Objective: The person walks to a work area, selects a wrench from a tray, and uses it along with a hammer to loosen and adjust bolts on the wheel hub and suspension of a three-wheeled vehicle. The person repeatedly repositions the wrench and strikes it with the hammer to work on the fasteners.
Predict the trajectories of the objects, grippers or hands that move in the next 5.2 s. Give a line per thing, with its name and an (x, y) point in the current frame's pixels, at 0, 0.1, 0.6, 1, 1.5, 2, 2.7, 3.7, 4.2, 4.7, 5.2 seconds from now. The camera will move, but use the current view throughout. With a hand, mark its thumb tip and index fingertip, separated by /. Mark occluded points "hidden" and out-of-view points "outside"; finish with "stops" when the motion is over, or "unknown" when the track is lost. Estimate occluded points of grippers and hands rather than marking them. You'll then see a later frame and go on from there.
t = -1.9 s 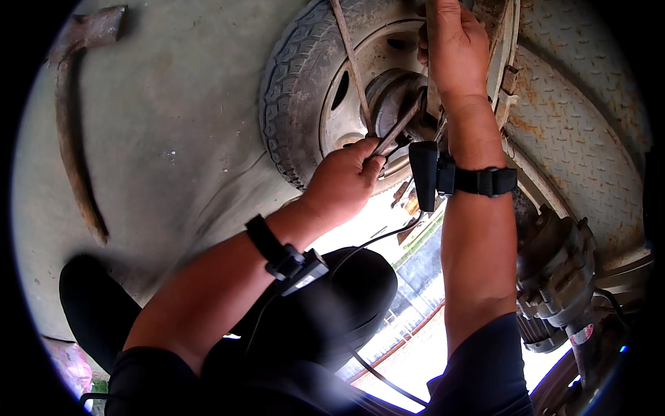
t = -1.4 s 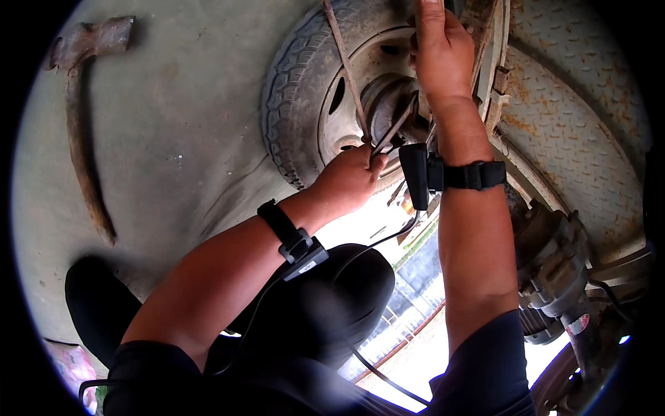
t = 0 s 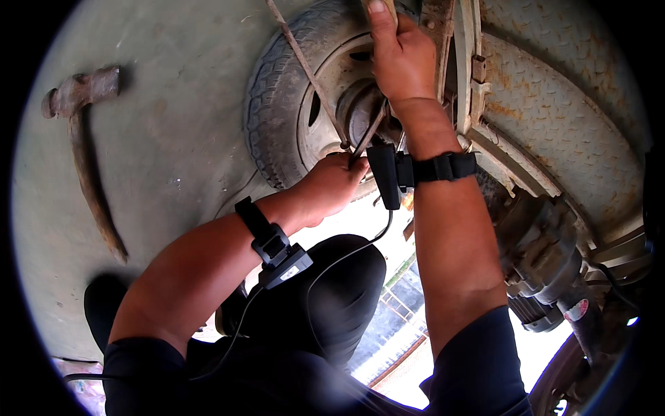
rusty open-ended wrench: (364, 141) (360, 140) (350, 147) (343, 150) (342, 147) (337, 147) (50, 193) (35, 173) stops
left hand: (369, 159)/(365, 178) (369, 160)/(364, 178) (345, 173)/(349, 178) (339, 173)/(339, 173) (336, 169)/(338, 170) (330, 176)/(330, 176) (55, 238)/(52, 218) unknown
right hand: (379, 3)/(383, 32) (378, 2)/(383, 28) outside/(384, 16) outside/(384, 14) outside/(385, 10) outside/(384, 10) outside/(377, 8) outside/(373, 15) outside/(372, 24) (380, 1)/(376, 30) (382, 1)/(376, 28)

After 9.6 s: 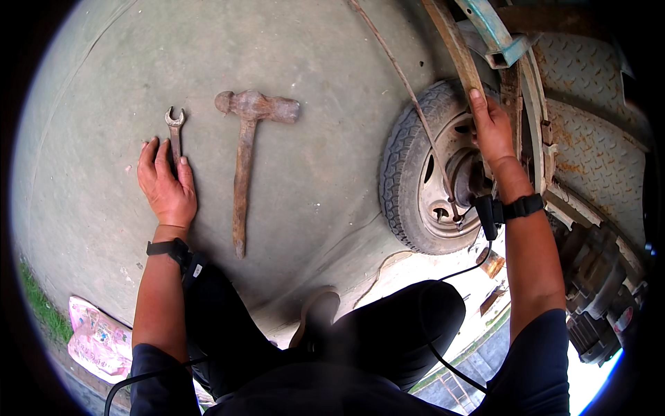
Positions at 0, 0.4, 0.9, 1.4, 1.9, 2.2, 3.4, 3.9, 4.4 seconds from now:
rusty open-ended wrench: (177, 152) (177, 152) (170, 149) (146, 222) (316, 311) (348, 284) (444, 189) stops
silver combination wrench: hidden hidden hidden (492, 214) (482, 200) (482, 197) (475, 197) stops
right hand: (473, 90)/(468, 108) (473, 92)/(469, 106) (472, 83)/(474, 87) (440, 219)/(455, 204) (466, 221)/(478, 209) (472, 213)/(477, 203) (488, 197)/(490, 172) stops

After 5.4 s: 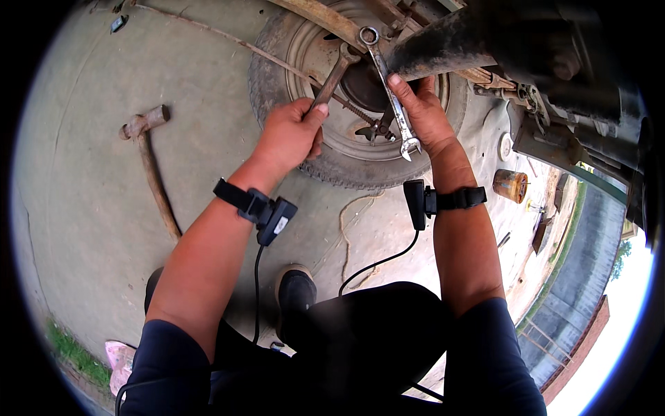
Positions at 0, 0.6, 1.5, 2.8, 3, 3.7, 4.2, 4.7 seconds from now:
rusty open-ended wrench: (325, 93) (346, 97) (345, 96) (345, 104) stops
left hand: (326, 108)/(327, 122) (353, 113)/(354, 130) (355, 111)/(354, 127) (350, 148)/(339, 153) (348, 145)/(341, 154) (334, 149)/(338, 160) (333, 147)/(329, 165) (329, 148)/(322, 165)
right hand: (391, 78)/(408, 61) (391, 79)/(411, 61) (390, 78)/(407, 61) (395, 139)/(387, 121) (393, 138)/(386, 121) (391, 138)/(386, 122) (372, 146)/(385, 127) (372, 144)/(383, 135)

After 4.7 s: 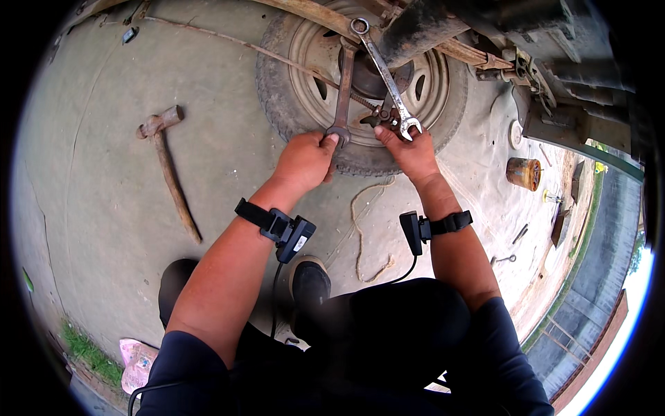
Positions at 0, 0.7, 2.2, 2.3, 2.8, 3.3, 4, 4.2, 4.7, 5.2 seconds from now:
silver combination wrench: (387, 77) (386, 78) (386, 78) (386, 78) (387, 79) (314, 72) (327, 73) (324, 73) stops
left hand: (335, 137)/(330, 154) (342, 139)/(337, 159) (363, 115)/(364, 111) (376, 102)/(375, 99) (400, 91)/(404, 94) (312, 76)/(321, 83) (326, 78)/(327, 86) (325, 76)/(323, 83) (326, 78)/(323, 83) (324, 87)/(319, 91)
right hand: (377, 131)/(388, 122) (374, 126)/(388, 120) (349, 141)/(402, 101) (353, 140)/(400, 98) (349, 141)/(379, 99) (342, 143)/(406, 99) (344, 142)/(408, 98) unknown

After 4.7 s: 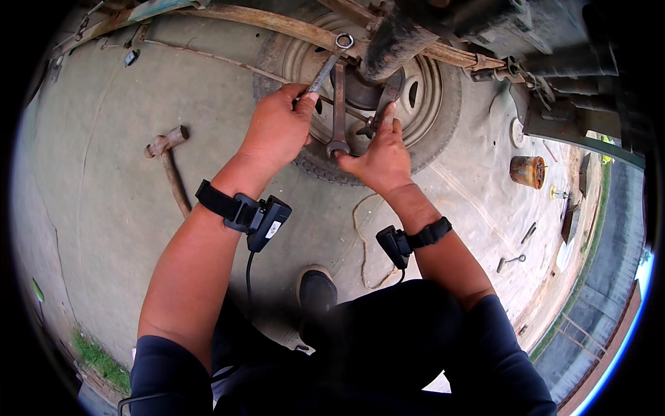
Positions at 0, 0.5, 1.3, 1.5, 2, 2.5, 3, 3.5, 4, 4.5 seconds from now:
rusty open-ended wrench: (339, 106) (339, 106) (340, 103) (338, 103) (339, 106) (346, 102) (324, 115) (356, 119) (350, 135) (422, 145)
silver combination wrench: (313, 89) (312, 92) (269, 78) (220, 141) (176, 220) (178, 229) stops
left hand: (317, 94)/(315, 99) (315, 104)/(312, 107) (272, 88)/(272, 93) (222, 152)/(223, 155) (181, 231)/(183, 232) (186, 242)/(186, 243) stops
right hand: (341, 155)/(400, 106) (340, 153)/(402, 106) (340, 153)/(402, 105) (337, 152)/(401, 105) (360, 148)/(387, 115) (339, 135)/(361, 129) (313, 140)/(315, 149) (368, 135)/(369, 146) (379, 139)/(384, 136) (469, 144)/(466, 145)

